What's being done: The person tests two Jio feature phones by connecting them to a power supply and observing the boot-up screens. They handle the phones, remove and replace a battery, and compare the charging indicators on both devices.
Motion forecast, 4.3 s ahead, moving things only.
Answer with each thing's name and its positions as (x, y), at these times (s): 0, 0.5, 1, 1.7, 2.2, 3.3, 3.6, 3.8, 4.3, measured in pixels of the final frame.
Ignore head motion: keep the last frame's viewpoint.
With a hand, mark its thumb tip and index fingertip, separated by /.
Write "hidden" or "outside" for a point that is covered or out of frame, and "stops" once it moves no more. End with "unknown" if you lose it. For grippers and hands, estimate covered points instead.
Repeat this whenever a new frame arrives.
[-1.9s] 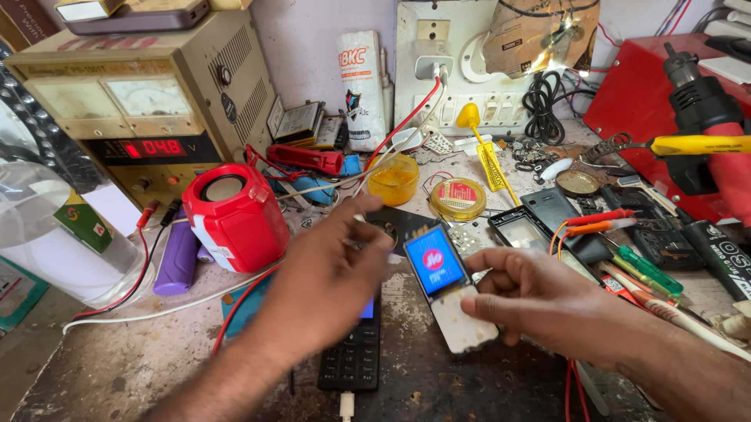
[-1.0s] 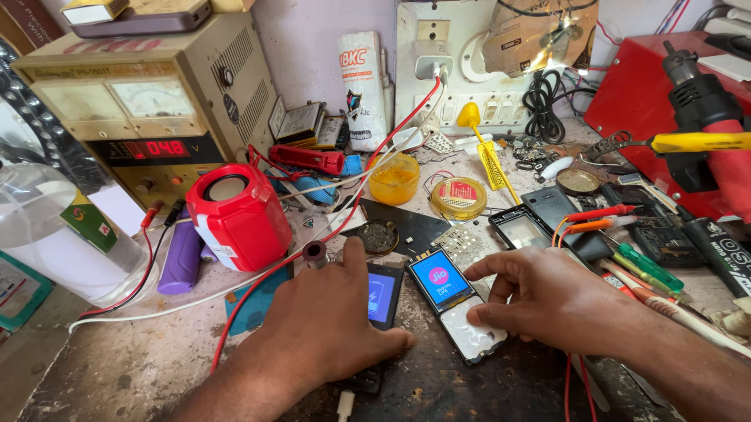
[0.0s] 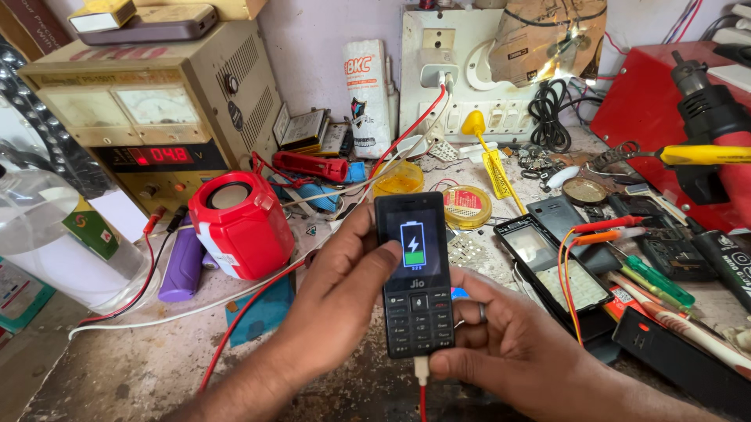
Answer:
black Jio keypad phone: (415, 275) (402, 299) (402, 310) stops
red charging cable: (287, 271) (267, 282) (265, 285) stops
left hand: (393, 248)/(410, 216) (358, 208)/(385, 259) (362, 217)/(392, 257) stops
right hand: (437, 368)/(412, 285) (422, 384)/(404, 298) (417, 391)/(414, 304) (415, 392)/(407, 302) stops

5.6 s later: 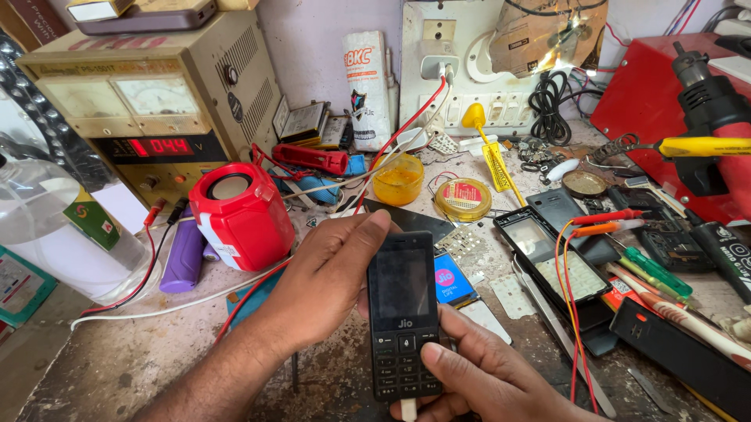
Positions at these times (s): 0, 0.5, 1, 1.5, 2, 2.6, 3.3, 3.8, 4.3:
black Jio keypad phone: (404, 316) (404, 317) (354, 328) (346, 345) stops
left hand: (380, 218)/(401, 260) (384, 219)/(400, 265) (361, 241)/(339, 276) (363, 259)/(343, 276) (358, 255)/(346, 266) (399, 312)/(407, 307) (388, 271)/(397, 259) (368, 224)/(376, 223) (372, 228)/(378, 227)
right hand: (423, 354)/(395, 318) (423, 355)/(394, 318) (418, 400)/(393, 338) outside/(400, 412) (472, 282)/(462, 252) (477, 275)/(460, 234) (484, 274)/(465, 234) stops

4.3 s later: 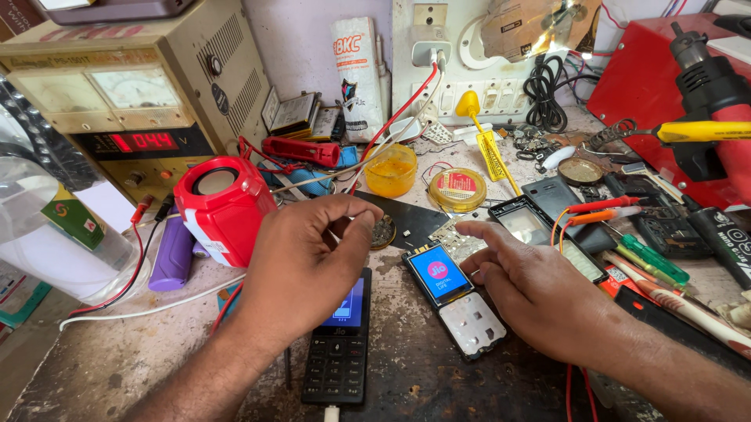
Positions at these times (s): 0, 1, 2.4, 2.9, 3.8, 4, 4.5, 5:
left hand: (365, 221)/(372, 220) (363, 213)/(374, 208) (373, 213)/(385, 205) (368, 210)/(380, 200) (372, 213)/(383, 204) (374, 214)/(385, 205) (391, 238)/(396, 235) (321, 175)/(346, 178)
right hand: (481, 267)/(463, 229) (478, 266)/(460, 228) (466, 278)/(459, 233) (471, 274)/(465, 241) stops

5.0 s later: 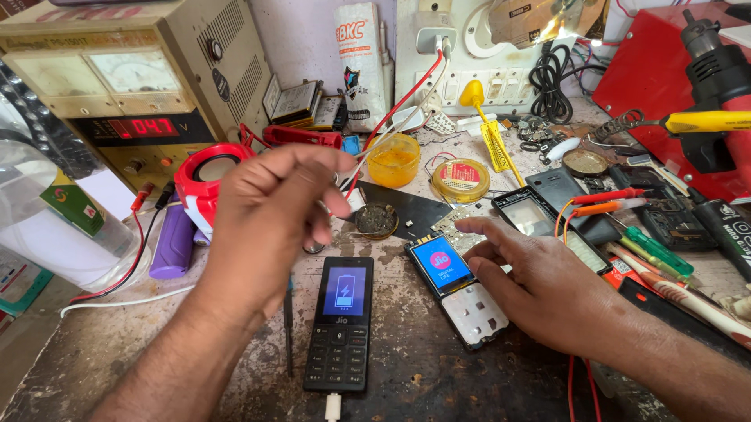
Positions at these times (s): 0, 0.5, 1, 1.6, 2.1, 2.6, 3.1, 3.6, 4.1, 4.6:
opened Jio phone with exposed white keypad: (456, 290) (456, 290) (452, 284) (443, 261) (423, 263) (427, 261) (432, 283) (430, 295) stops
red and orange test probes: (603, 202) (603, 202) (603, 202) (603, 202) (603, 202) (603, 202) (585, 206) (591, 200) (624, 208) hidden
left hand: (324, 164)/(348, 168) (323, 158)/(347, 162) (394, 225)/(402, 229) (444, 278)/(431, 238) (424, 275)/(418, 217) (435, 290)/(426, 236) (434, 311)/(412, 225) (434, 321)/(397, 231) stops
right hand: (471, 263)/(459, 224) (460, 268)/(456, 221) (456, 328)/(483, 213) (445, 316)/(496, 184) (443, 290)/(425, 247) (451, 284)/(435, 249) (591, 213)/(565, 189) (605, 211)/(590, 198) (640, 210)/(620, 218) (565, 232)/(567, 208)

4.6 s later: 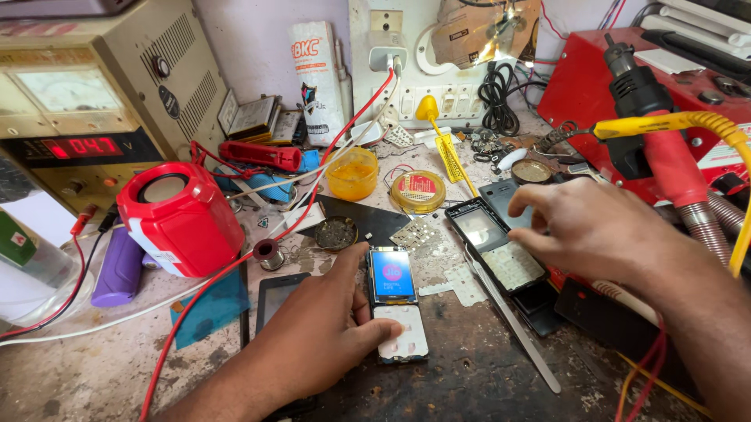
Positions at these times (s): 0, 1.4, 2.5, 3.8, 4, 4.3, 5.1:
opened Jio phone with exposed white keypad: (397, 304) (418, 285) (413, 301) (398, 305) stops
left hand: (398, 331)/(364, 241) (406, 314)/(379, 217) (375, 253)/(402, 276) (375, 255)/(388, 254) (377, 257)/(387, 258) (376, 255)/(396, 246) (373, 255)/(378, 224)
right hand: (519, 236)/(520, 213) (446, 241)/(421, 210) (442, 249)/(415, 213) (450, 256)/(419, 247) (450, 253)/(420, 247) (449, 253)/(418, 247) (449, 244)/(416, 234)

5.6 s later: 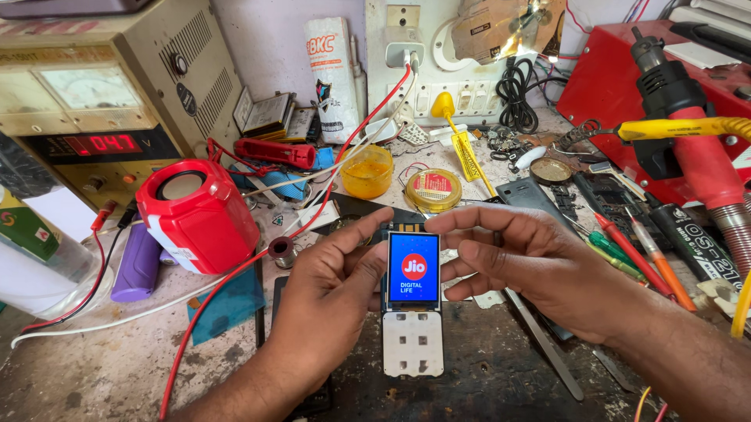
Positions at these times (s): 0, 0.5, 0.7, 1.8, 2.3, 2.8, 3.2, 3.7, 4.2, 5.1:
opened Jio phone with exposed white keypad: (412, 298) (393, 287) (393, 289) (404, 297) (408, 295) (408, 293) (406, 270) (435, 261) (443, 273) (444, 279)
left hand: (385, 256)/(394, 218) (369, 237)/(379, 231) (369, 235)/(377, 234) (376, 243)/(390, 255) (378, 243)/(390, 259) (377, 241)/(391, 256) (373, 231)/(390, 240) (433, 300)/(412, 220) (479, 372)/(426, 207) (472, 381)/(419, 203)
right hand: (464, 243)/(428, 233) (440, 290)/(410, 210) (446, 287)/(416, 215) (448, 284)/(415, 216) (449, 281)/(417, 211) (448, 280)/(418, 211) (424, 306)/(419, 214) (440, 281)/(425, 218) (470, 281)/(424, 250) (468, 287)/(416, 251)

